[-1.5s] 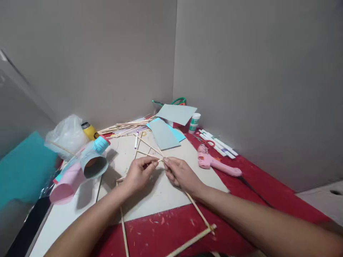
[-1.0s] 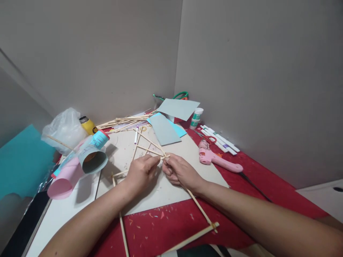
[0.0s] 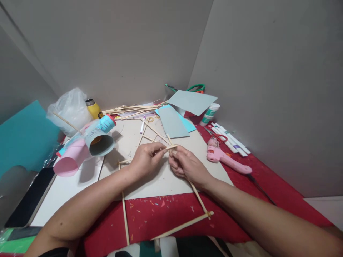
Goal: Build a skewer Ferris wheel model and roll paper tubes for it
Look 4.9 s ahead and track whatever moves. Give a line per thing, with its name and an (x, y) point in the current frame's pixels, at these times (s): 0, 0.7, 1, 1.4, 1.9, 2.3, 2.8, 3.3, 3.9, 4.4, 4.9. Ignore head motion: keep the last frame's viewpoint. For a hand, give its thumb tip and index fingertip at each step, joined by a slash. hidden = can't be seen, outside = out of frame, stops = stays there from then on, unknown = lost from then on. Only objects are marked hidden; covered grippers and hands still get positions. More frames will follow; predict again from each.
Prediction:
square wooden skewer frame: (161, 191) (160, 188) (161, 187) (162, 187) (157, 179) (155, 176) (158, 180) (157, 182) (156, 183) stops
left hand: (166, 151)/(169, 153) (166, 141)/(170, 140) (172, 139)/(171, 139) (173, 140)/(170, 139) (171, 132)/(169, 131) (163, 129)/(160, 129) (164, 137)/(161, 136) (164, 142)/(159, 141) (163, 142)/(161, 142) (163, 141)/(161, 142) (166, 144)/(165, 145)
right hand: (169, 151)/(172, 156) (172, 147)/(172, 157) (174, 145)/(173, 156) (174, 144)/(173, 156) (174, 144)/(168, 152) (171, 150)/(168, 155) (174, 156)/(179, 165) (176, 155)/(173, 157) (175, 137)/(179, 140) (162, 138)/(167, 141) (171, 148)/(169, 148)

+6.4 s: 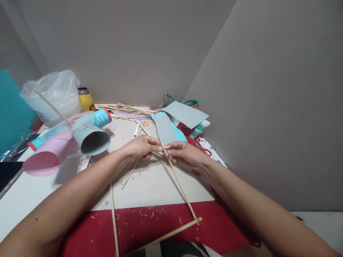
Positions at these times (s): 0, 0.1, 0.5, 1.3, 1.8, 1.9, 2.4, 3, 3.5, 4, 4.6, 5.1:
square wooden skewer frame: (148, 194) (149, 194) (149, 195) (149, 196) (150, 198) (150, 198) (152, 200) (152, 201) (152, 202) (154, 204) (152, 203) (150, 200)
left hand: (169, 151)/(165, 152) (169, 151)/(165, 152) (170, 152)/(166, 153) (164, 151)/(162, 155) (165, 152)/(164, 155) (165, 152)/(166, 155) (169, 154)/(168, 151) (170, 155)/(168, 151) (168, 155)/(169, 152) (169, 156)/(168, 152) stops
right hand: (166, 153)/(166, 151) (170, 147)/(170, 148) (174, 143)/(169, 143) (163, 151)/(160, 147) (164, 154)/(166, 149) (165, 153)/(166, 147) (169, 155)/(172, 147) (173, 162)/(173, 165) (173, 160)/(173, 165) (176, 161)/(172, 162) (178, 154)/(181, 156) (179, 168)/(171, 168)

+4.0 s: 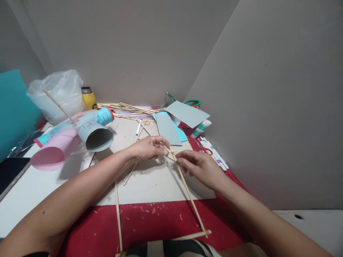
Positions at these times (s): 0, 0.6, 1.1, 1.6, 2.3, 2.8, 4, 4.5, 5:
square wooden skewer frame: (155, 200) (153, 199) (152, 196) (150, 195) stops
left hand: (171, 154)/(170, 149) (171, 154)/(169, 149) (172, 155)/(169, 150) (169, 156)/(169, 148) (171, 154)/(168, 137) (175, 153)/(172, 150) (171, 153)/(172, 159) (174, 153)/(173, 159) (174, 152)/(175, 155)
right hand: (177, 159)/(173, 160) (179, 152)/(182, 153) (180, 166)/(173, 165) (168, 151)/(170, 157) (165, 147)/(174, 146) (175, 152)/(177, 155) (168, 147)/(169, 146) (167, 142)/(167, 143) (174, 147)/(174, 146)

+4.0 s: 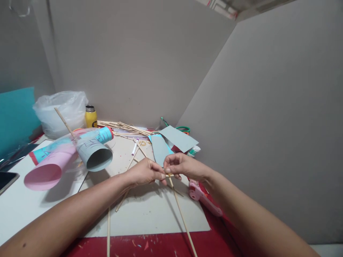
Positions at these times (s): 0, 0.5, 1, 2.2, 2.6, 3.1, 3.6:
square wooden skewer frame: (145, 221) (146, 221) (146, 222) (149, 218) (150, 215) (148, 214) (152, 214)
left hand: (168, 178)/(168, 184) (171, 177)/(169, 184) (171, 177)/(171, 179) (175, 178)/(171, 176) (172, 170)/(168, 168) (166, 167)/(169, 170) (167, 168)/(168, 168)
right hand: (165, 171)/(166, 170) (163, 166)/(164, 167) (170, 172)/(170, 170) (176, 182)/(177, 183) (171, 183)/(177, 198) (171, 176)/(165, 183) (173, 174)/(165, 177)

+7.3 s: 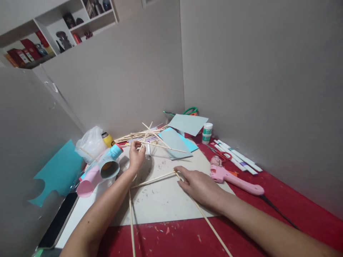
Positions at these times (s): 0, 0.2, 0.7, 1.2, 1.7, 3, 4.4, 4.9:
square wooden skewer frame: (168, 218) (168, 215) (167, 214) (167, 214) (167, 214) (169, 214) (158, 189) (157, 189)
bunch of four wooden skewers: (152, 139) (153, 134) (181, 139) (178, 141) (172, 147) (199, 143) (193, 141) (176, 127)
left hand: (143, 147)/(141, 144) (145, 142)/(143, 142) (171, 151)/(166, 150) (164, 150)/(165, 154) (154, 153)/(155, 157) (134, 200)/(135, 183) (147, 209)/(145, 185) (155, 199)/(153, 176)
right hand: (181, 180)/(175, 170) (180, 169)/(175, 163) (180, 162)/(179, 145) (179, 168)/(169, 160) (177, 165)/(171, 167) (198, 155)/(193, 156) (193, 152)/(190, 152) (173, 126)/(173, 127)

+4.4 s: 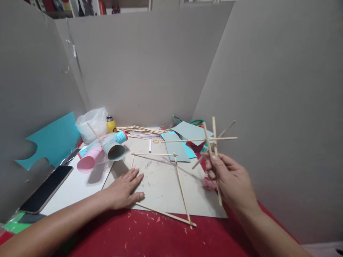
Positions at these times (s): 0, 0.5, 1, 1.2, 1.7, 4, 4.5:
bunch of four wooden skewers: (212, 145) (186, 130) (186, 135) (189, 135) stops
white marker with purple cap: (150, 145) (150, 145) (150, 145) (150, 145) (170, 127) hidden hidden
left hand: (144, 196)/(143, 175) (154, 189)/(154, 169) (156, 183)/(156, 164) (157, 180)/(156, 162) (156, 177)/(155, 161) unknown
right hand: (210, 155)/(203, 155) (183, 128)/(182, 130) (181, 134)/(181, 130) (155, 141)/(157, 142) (172, 134)/(173, 135) (166, 152)/(166, 153) (162, 152)/(163, 151)

